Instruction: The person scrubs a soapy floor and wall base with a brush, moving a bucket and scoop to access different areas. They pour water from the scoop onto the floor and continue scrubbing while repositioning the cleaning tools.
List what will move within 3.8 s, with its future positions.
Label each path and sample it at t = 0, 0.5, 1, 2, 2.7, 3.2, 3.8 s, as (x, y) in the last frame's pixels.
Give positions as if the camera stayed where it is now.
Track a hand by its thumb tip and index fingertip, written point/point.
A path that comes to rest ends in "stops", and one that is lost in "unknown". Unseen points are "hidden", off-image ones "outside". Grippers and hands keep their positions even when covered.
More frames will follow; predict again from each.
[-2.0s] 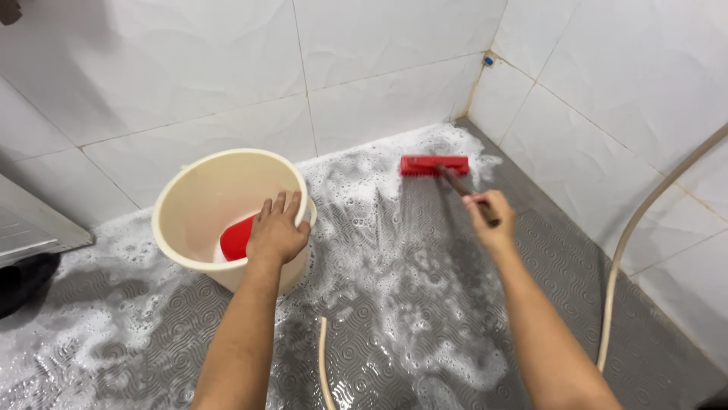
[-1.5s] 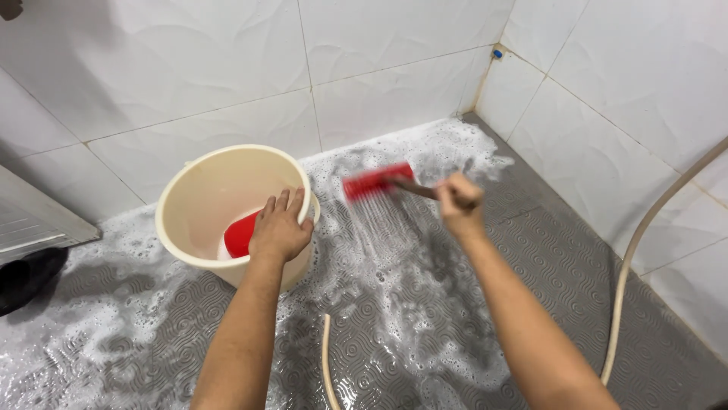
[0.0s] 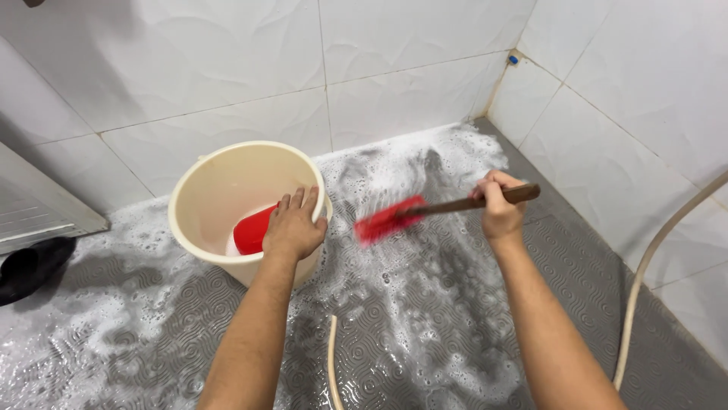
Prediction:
red scrub brush with wooden handle: (407, 214) (391, 220) (395, 229) (413, 220) (402, 203) (374, 207) (383, 222)
cream plastic bucket: (249, 212) (250, 213) (251, 210) (242, 224) stops
left hand: (320, 220)/(313, 186) (320, 221)/(312, 187) (320, 220)/(313, 186) (302, 241)/(284, 219) (297, 262)/(283, 233) (296, 273)/(280, 228) (291, 280)/(282, 232)
right hand: (485, 183)/(477, 197) (468, 176)/(461, 189) (433, 190)/(437, 207) (471, 160)/(471, 168) (470, 181)/(458, 189) (453, 187)/(444, 200) (441, 167)/(433, 182)

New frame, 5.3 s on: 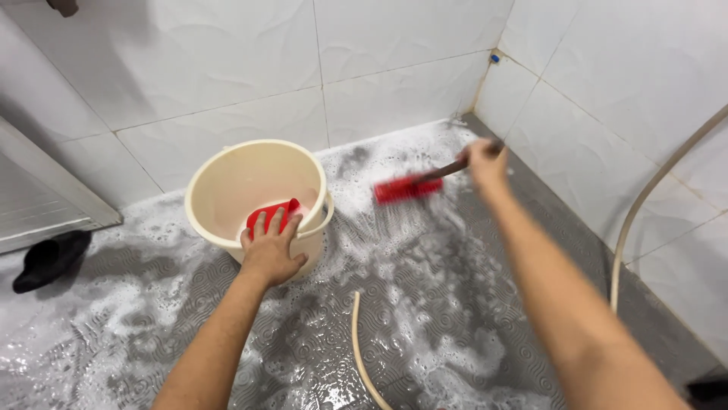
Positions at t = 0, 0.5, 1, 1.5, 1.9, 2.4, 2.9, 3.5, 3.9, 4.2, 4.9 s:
red scrub brush with wooden handle: (419, 182) (425, 188) (428, 184) (435, 185) (418, 153) (416, 136) (400, 138) (373, 132) (403, 154) (407, 144) (465, 151)
cream plastic bucket: (259, 203) (260, 200) (261, 195) (264, 195) (271, 186) (281, 161) (281, 160) (277, 158) (276, 162) (275, 164) (336, 153)
left hand: (304, 258)/(297, 214) (305, 256)/(299, 211) (309, 248)/(303, 205) (311, 249)/(305, 206) (322, 234)/(312, 195) (331, 202)/(322, 166) (332, 202)/(320, 165) (327, 203)/(314, 164) (326, 205)/(313, 169) (324, 204)/(311, 171) (359, 200)/(364, 168)
right hand: (473, 141)/(464, 154) (483, 137)/(472, 156) (477, 140)/(471, 149) (471, 138)/(468, 147) (454, 160)/(452, 161) (431, 152)/(432, 150) (435, 132)/(432, 137) (408, 146)/(406, 146) (434, 123)/(435, 132) (449, 134)/(450, 133) (515, 116)/(515, 123)

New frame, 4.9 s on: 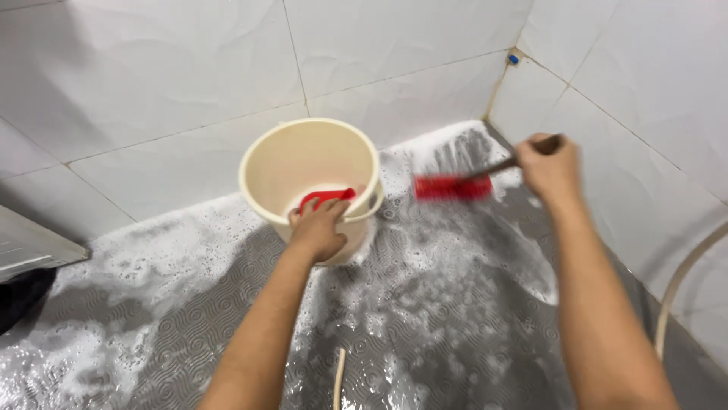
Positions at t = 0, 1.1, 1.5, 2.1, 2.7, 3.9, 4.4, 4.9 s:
red scrub brush with wooden handle: (464, 182) (457, 178) (452, 142) (458, 149) (449, 148) (491, 183) (513, 195) (484, 185)
cream plastic bucket: (312, 183) (329, 170) stops
left hand: (338, 239)/(346, 200) (360, 226)/(363, 183) stops
right hand: (524, 144)/(524, 151) (500, 138)/(500, 145) (485, 155)/(483, 152) (498, 155)/(497, 157) (489, 180)/(489, 175) (550, 176)/(538, 191) (558, 193)/(546, 205) (527, 189)/(520, 203)

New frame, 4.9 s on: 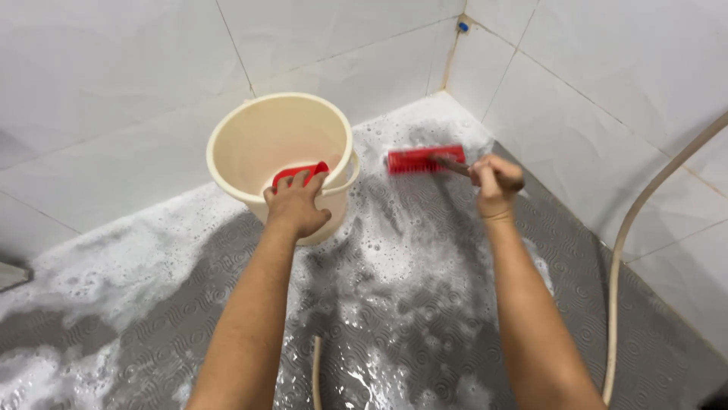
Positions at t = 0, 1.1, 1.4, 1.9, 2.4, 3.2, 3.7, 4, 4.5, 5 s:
red scrub brush with wooden handle: (437, 161) (475, 132) (532, 174) (506, 156) (446, 113) (451, 113) (456, 119) (463, 157) (423, 255) (441, 310)
cream plastic bucket: (282, 161) (287, 155) (285, 155) (291, 151) (292, 149) (297, 144) (291, 144) (298, 147) (252, 246) (260, 271)
left hand: (325, 217)/(320, 172) (322, 211)/(319, 177) (319, 212)/(317, 177) (325, 205)/(324, 171) (334, 200)/(333, 167) (335, 199)/(334, 166) (328, 180)/(331, 164) (320, 179)/(328, 169) (277, 278)/(285, 262) (176, 357)/(177, 309)
right hand: (478, 160)/(472, 175) (557, 142)/(546, 149) (661, 125)/(652, 134) (590, 124)/(581, 135) (508, 134)/(500, 138) (514, 118)/(511, 123) (504, 147)/(500, 145) (539, 155)/(528, 157) (492, 197)/(484, 207) (513, 120)/(510, 155)

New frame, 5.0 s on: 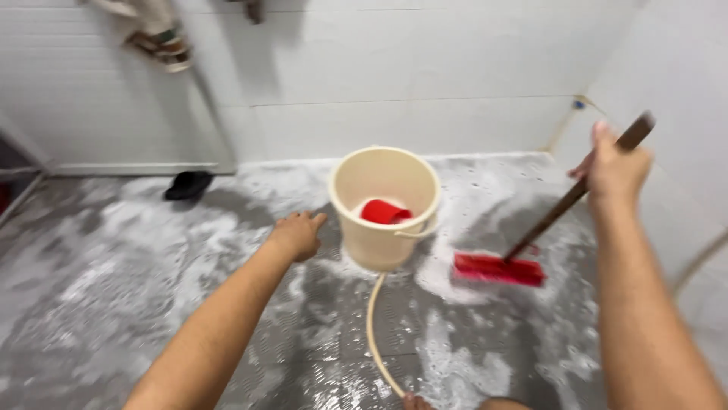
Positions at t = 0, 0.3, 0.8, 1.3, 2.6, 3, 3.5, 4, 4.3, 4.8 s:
red scrub brush with wooden handle: (514, 255) (433, 286) (182, 304) (171, 302) (163, 309) (160, 306) (156, 308) (152, 308) (151, 303) (143, 306)
cream plastic bucket: (384, 206) (384, 206) (384, 206) (380, 206) (373, 226) stops
red plastic water scoop: (383, 213) (383, 213) (383, 213) (383, 213) (366, 247) (368, 241) (356, 239) (354, 242) (345, 209) (299, 161)
left hand: (317, 242)/(323, 215) (294, 237)/(287, 207) (201, 249)/(197, 237) (195, 225)/(188, 225) (195, 234)/(191, 232) (188, 237)/(184, 236) (185, 235)/(182, 237) (178, 233)/(177, 232) (167, 223)/(165, 228) (160, 223)/(159, 229)
right hand: (602, 124)/(594, 148) (470, 62)/(490, 98) (213, 239)/(206, 206) (351, 232)/(359, 222) (356, 241)/(353, 237) (368, 246)/(373, 249) (367, 254)/(371, 252) (370, 250)/(380, 249) (386, 201)/(398, 210) (345, 177)/(353, 172)

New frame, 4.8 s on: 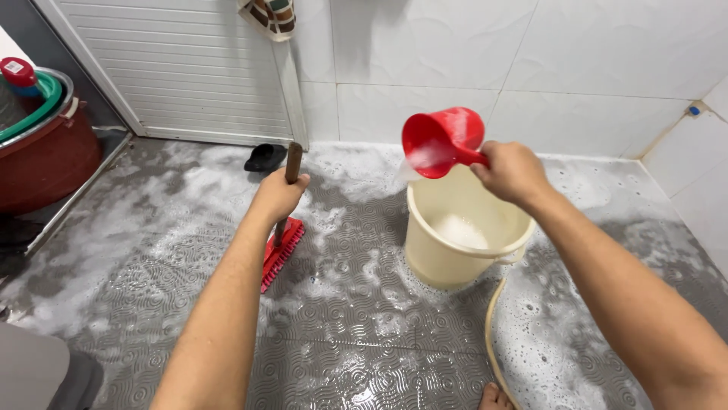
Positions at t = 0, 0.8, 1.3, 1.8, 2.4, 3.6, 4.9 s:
red scrub brush with wooden handle: (280, 243) (281, 247) (280, 248) (296, 244) (335, 188) (323, 221) (329, 211)
cream plastic bucket: (466, 224) (466, 224) (475, 228) (524, 234) (514, 239) stops
red plastic water scoop: (444, 142) (466, 210) (495, 247) stops
left hand: (307, 176)/(301, 182) (306, 186)/(301, 190) (308, 185)/(302, 189) (331, 190)/(324, 194) (339, 201)/(334, 197) (275, 231)/(264, 224) (245, 228)/(225, 199)
right hand: (474, 167)/(481, 163) (485, 191)/(487, 186) (430, 245)/(441, 241) (475, 237)/(488, 240) (417, 222)/(433, 205) (339, 178)/(346, 194) (352, 174)/(356, 186)

